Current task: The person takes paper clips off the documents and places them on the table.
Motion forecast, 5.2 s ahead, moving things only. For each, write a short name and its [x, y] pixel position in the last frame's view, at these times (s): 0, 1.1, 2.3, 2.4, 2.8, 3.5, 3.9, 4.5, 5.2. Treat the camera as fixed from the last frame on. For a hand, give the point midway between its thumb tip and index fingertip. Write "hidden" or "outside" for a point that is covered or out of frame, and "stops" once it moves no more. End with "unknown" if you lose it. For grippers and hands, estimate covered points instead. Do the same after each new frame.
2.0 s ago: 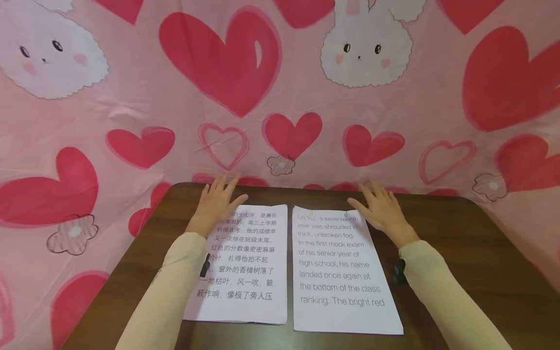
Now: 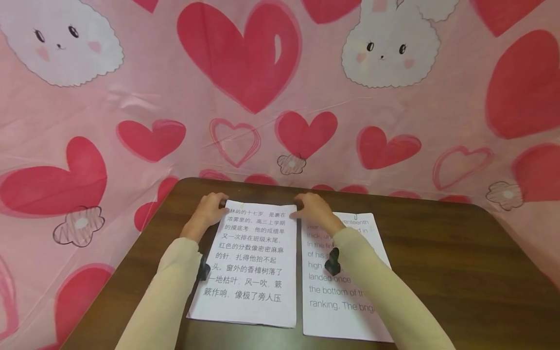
right hand: [292, 209] [289, 211] [289, 202] [289, 200] [291, 198] [293, 199] [291, 199] [279, 195] [276, 199]

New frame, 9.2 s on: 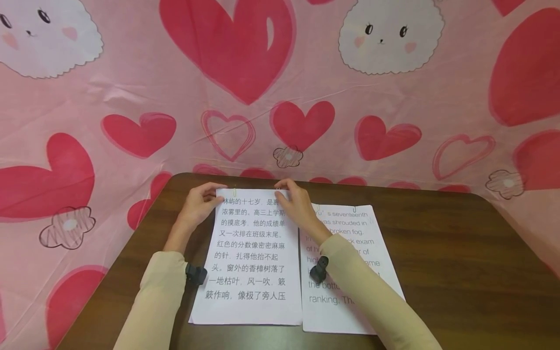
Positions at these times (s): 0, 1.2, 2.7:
white paper clip: [280, 193] [281, 190] [308, 184]
right hand: [275, 189] [278, 188] [306, 183]

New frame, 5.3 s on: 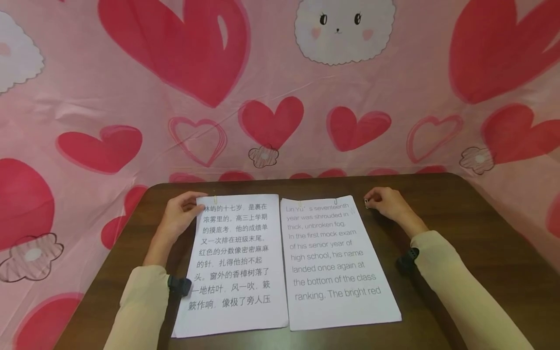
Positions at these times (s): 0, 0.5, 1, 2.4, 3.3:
right hand: [368, 202] [370, 200] [361, 191] [281, 179] [242, 184]

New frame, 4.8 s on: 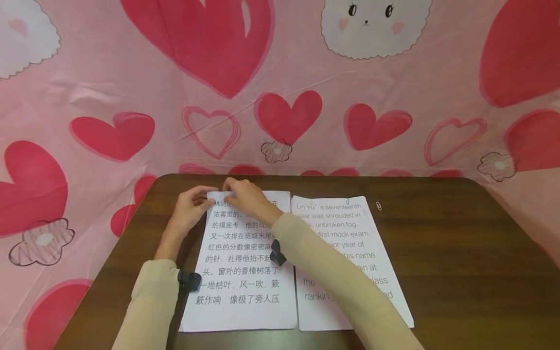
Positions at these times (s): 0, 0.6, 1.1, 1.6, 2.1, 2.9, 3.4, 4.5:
yellow paper clip: [226, 194] [226, 192] [225, 191] [228, 185] [229, 179] [270, 178] [297, 179] [347, 184]
right hand: [221, 196] [222, 195] [221, 194] [224, 188] [226, 183] [266, 175] [295, 176] [348, 182]

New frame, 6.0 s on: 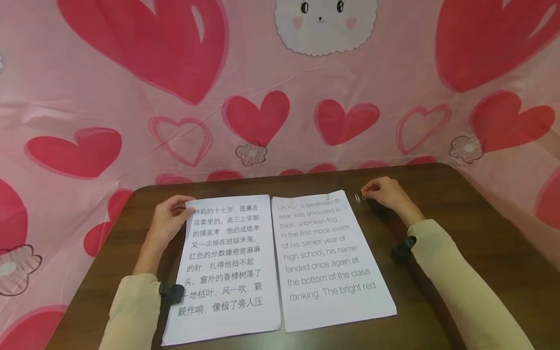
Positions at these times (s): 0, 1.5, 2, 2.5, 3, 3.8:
left hand: [190, 205] [192, 203] [192, 202] [207, 191] [246, 190] [274, 201]
right hand: [365, 192] [365, 188] [360, 187] [357, 185] [351, 183] [338, 192]

